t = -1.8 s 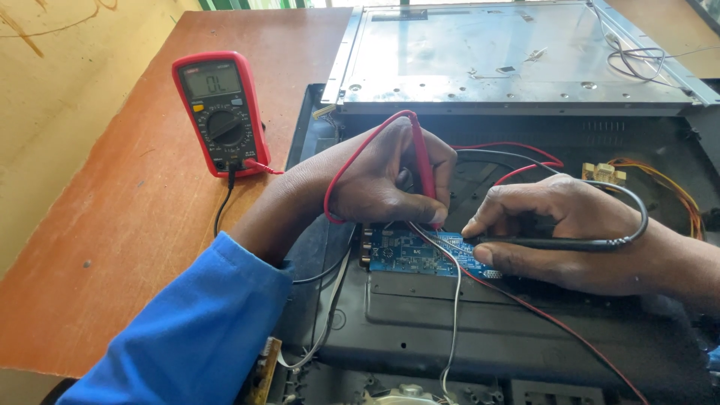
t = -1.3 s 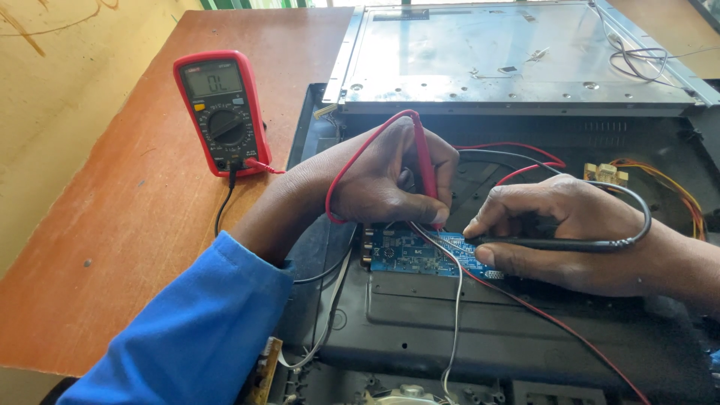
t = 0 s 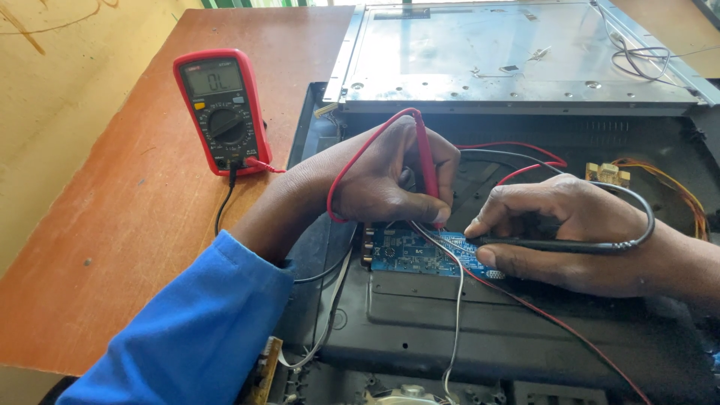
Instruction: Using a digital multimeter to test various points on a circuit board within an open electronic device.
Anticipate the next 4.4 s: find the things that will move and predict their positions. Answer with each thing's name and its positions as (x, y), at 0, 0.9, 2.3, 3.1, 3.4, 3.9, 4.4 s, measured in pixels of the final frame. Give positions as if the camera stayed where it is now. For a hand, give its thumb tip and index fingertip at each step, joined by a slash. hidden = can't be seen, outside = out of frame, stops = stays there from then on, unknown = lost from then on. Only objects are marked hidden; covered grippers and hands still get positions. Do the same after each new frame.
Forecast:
black multimeter probe: (550, 244) (563, 253) stops
right hand: (479, 259)/(473, 249) (484, 261)/(484, 254) stops

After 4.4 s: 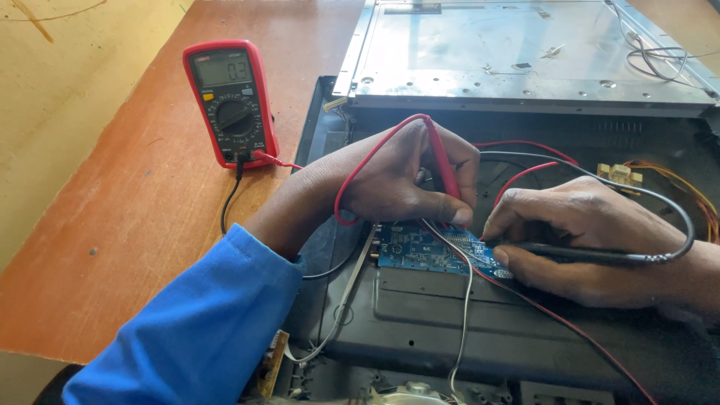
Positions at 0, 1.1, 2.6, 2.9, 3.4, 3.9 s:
red multimeter probe: (444, 168) (445, 169) (437, 158) (439, 167) (461, 178) (427, 217)
black multimeter probe: (570, 253) (575, 246) (559, 233) (562, 228) (571, 203) (582, 209)
left hand: (477, 225)/(467, 216) (477, 227)/(465, 217) (469, 201)/(460, 199) (472, 203)/(459, 202) (492, 204)/(503, 192) (475, 246)/(482, 226)
right hand: (493, 255)/(495, 255) (494, 254)/(493, 253) (506, 243)/(487, 225) (509, 242)/(494, 225) (508, 219)/(500, 212) (512, 233)/(507, 227)

